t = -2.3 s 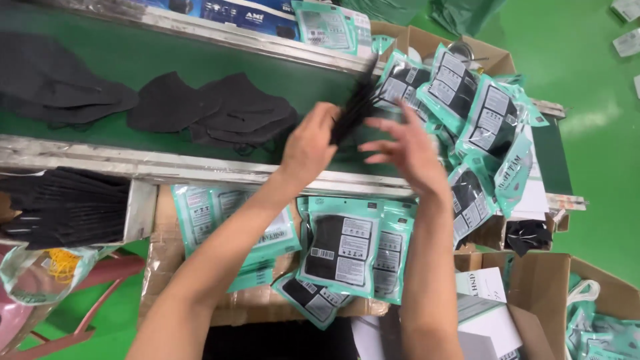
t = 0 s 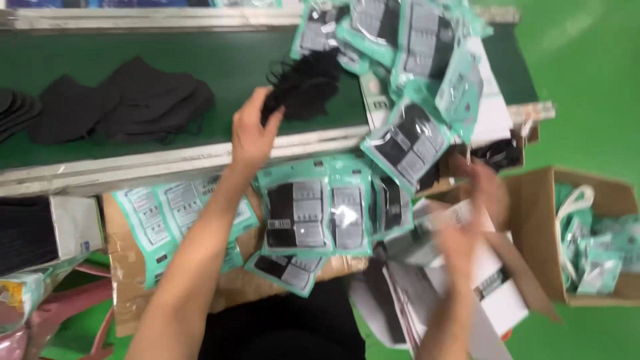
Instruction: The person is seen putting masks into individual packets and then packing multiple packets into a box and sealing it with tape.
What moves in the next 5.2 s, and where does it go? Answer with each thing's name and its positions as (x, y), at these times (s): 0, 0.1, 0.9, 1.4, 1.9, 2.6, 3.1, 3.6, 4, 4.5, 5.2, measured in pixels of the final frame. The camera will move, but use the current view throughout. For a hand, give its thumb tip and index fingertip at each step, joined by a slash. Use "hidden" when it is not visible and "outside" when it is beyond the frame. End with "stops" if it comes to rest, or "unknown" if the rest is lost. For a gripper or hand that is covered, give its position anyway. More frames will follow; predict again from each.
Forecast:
stack of black masks: (303, 85) (319, 97) (247, 210) (237, 221) (229, 247) (215, 212) (227, 239) (240, 267) (258, 285) (258, 189) (266, 215)
teal mask packet: (208, 208) (208, 208) (208, 208) (133, 220) outside (13, 246) (110, 264) (216, 257) (246, 270) (251, 184) (270, 212)
stack of black masks: hidden hidden hidden hidden hidden hidden hidden (170, 91) (170, 91) (170, 91) (218, 67)
left hand: (287, 110)/(279, 91) (296, 120)/(290, 99) (247, 223)/(248, 215) (241, 224)/(245, 207) (197, 226)/(193, 222) (219, 222)/(218, 214) (243, 262)/(238, 239) (204, 229)/(204, 217) (248, 258)/(247, 255) (243, 188)/(234, 173) (229, 109)/(218, 60)
right hand: (439, 201)/(496, 172) (372, 174)/(428, 120) (269, 188)/(261, 184) (269, 196)/(263, 191) (253, 219)/(261, 216) (259, 211)/(267, 197) (271, 234)/(276, 217) (310, 222)/(313, 219) (302, 254)/(304, 254) (305, 145)/(319, 127) (263, 73)/(267, 79)

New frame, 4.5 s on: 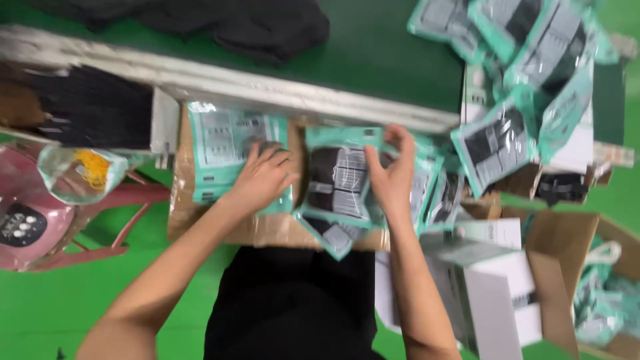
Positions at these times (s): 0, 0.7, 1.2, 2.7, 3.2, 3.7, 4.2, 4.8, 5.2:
stack of black masks: (335, 182) (339, 209) (339, 209) (339, 209) (339, 209) (339, 209) (339, 209) hidden hidden
teal mask packet: (340, 177) (280, 231) stops
stack of black masks: (265, 25) (329, 59) (360, 64) (317, 218) (299, 160) (308, 216) (317, 276) (281, 201) (257, 190)
teal mask packet: (240, 145) (240, 145) (240, 145) (276, 160) (281, 151) (316, 239) (325, 265) (281, 195) (268, 191)
white cardboard box: (485, 290) (485, 290) (485, 290) (485, 290) (485, 290) (485, 290) (485, 290) (485, 290) (488, 337)
left hand: (296, 174)/(290, 156) (317, 94)/(326, 43) (350, 105)/(329, 24) (277, 215)/(255, 189) (328, 265)/(328, 262) (295, 249)/(300, 237) (296, 243)/(297, 235) (280, 178)/(266, 158) (430, 322)/(476, 287)
right hand: (373, 146)/(390, 130) (342, 64)/(341, 70) (351, 94)/(388, 41) (334, 206)/(345, 191) (331, 220)/(322, 212) (331, 258)/(346, 246) (374, 245)/(375, 237) (363, 269)/(392, 251) outside

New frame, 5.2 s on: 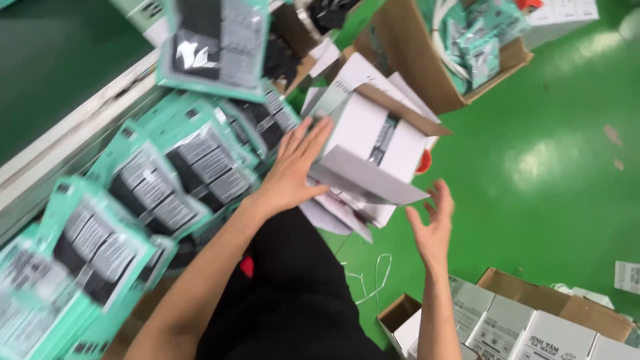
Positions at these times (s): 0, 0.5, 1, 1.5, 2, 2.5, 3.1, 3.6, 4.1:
white cardboard box: (372, 145) (369, 158) (373, 158) (371, 158) (375, 152) (381, 151) (377, 144) (375, 143) (371, 147)
black fabric scrap: hidden hidden hidden hidden (355, 108) (354, 136) stops
orange tape dispenser: (424, 161) (424, 161) (424, 161) (424, 161) (424, 161) (412, 135) (427, 151) (426, 154) (402, 146)
left hand: (325, 184)/(323, 122) (351, 154)/(331, 101) (352, 141)/(351, 108) (351, 140)/(350, 108) (348, 142)/(348, 110) (352, 148)/(360, 114) (348, 143)/(359, 108) (396, 124)/(388, 130) (327, 131)/(313, 103)
right hand: (411, 206)/(439, 183) (398, 139)/(406, 125) (289, 57)/(286, 51) (283, 35)/(279, 28) (367, 99)/(363, 97) (409, 162)/(412, 156) (456, 152)/(442, 153) (459, 159)/(447, 161) (424, 141)/(421, 143)

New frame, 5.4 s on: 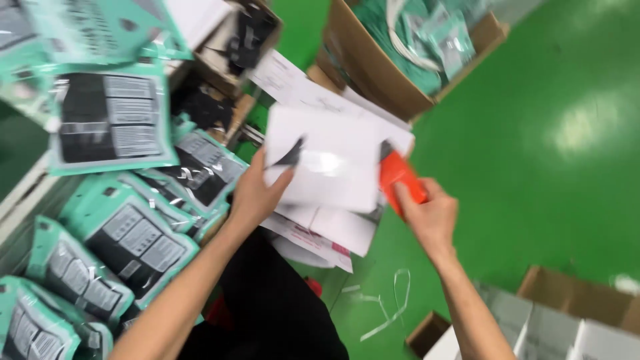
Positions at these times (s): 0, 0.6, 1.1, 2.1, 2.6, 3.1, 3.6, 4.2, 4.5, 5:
orange tape dispenser: (398, 178) (386, 167) (402, 143) hidden hidden (454, 108) (409, 148) (339, 155) (351, 157) (423, 183)
white cardboard box: (320, 98) (337, 148) (304, 72) (286, 148) (334, 169) (318, 162) (308, 172) (326, 173) (320, 168) (333, 163)
left hand: (291, 168)/(266, 134) (309, 126)/(298, 121) (288, 140)/(281, 128) (287, 210)/(257, 156) (287, 187)/(260, 142) (281, 187)/(271, 150) (337, 145)/(346, 160) (274, 174)/(243, 147) (303, 200)/(275, 128) (398, 200)/(387, 182)
right hand: (403, 180)/(415, 178) (410, 172)/(393, 162) (396, 160)/(411, 151) unknown

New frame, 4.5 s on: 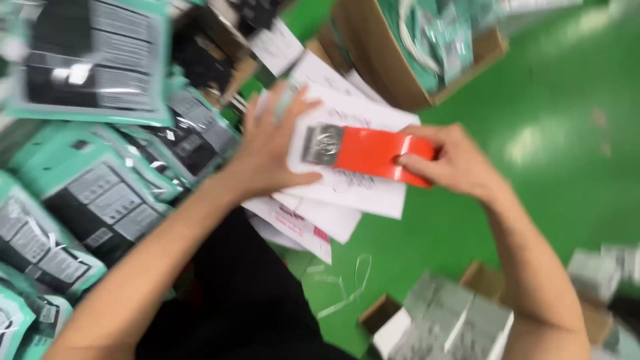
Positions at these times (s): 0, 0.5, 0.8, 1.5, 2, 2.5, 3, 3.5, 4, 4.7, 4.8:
orange tape dispenser: (370, 152) (417, 193) (418, 162) (381, 179) stops
white cardboard box: (345, 155) (351, 153) (398, 164) (330, 136) (332, 173) (203, 227) stops
left hand: (318, 182)/(316, 104) (397, 203)/(390, 185) (386, 144)/(382, 94) (248, 141)/(264, 120) (335, 183)/(346, 164) outside outside outside outside outside outside
right hand: (416, 153)/(415, 151) (410, 203)/(437, 191) (402, 164)/(402, 163) (364, 211)/(374, 178) (408, 194)/(408, 170) (252, 170)/(237, 135) outside outside outside outside outside

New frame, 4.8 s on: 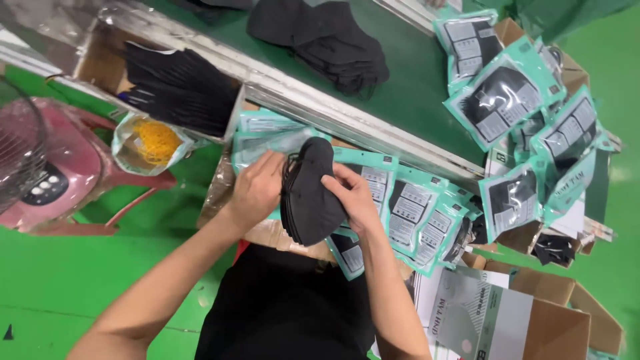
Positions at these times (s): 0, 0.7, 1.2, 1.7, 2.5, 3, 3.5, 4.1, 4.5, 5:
stack of black masks: (312, 192) (331, 190) (313, 168) (313, 233) (326, 253) (322, 259) (351, 221) hidden hidden hidden
teal mask packet: (270, 148) (304, 150) (313, 163) (316, 221) (325, 246) (329, 244) (354, 216) hidden hidden hidden
bunch of teal mask packets: hidden hidden hidden hidden hidden hidden (355, 222) (409, 278) outside outside
left hand: (282, 172)/(285, 164) (309, 194)/(308, 184) (337, 245)/(339, 236) (284, 190)/(286, 196) (296, 202)/(295, 205) (325, 231)/(326, 224) (356, 185)/(332, 156) (371, 306)/(403, 248) (436, 359)/(470, 311) outside
right hand: (325, 178)/(325, 170) (340, 186)/(373, 164) (344, 203)/(343, 200) (369, 212)/(375, 202) (373, 210)/(370, 211) (345, 236)/(342, 225) (370, 205)/(429, 194) (392, 313)/(438, 286) outside outside

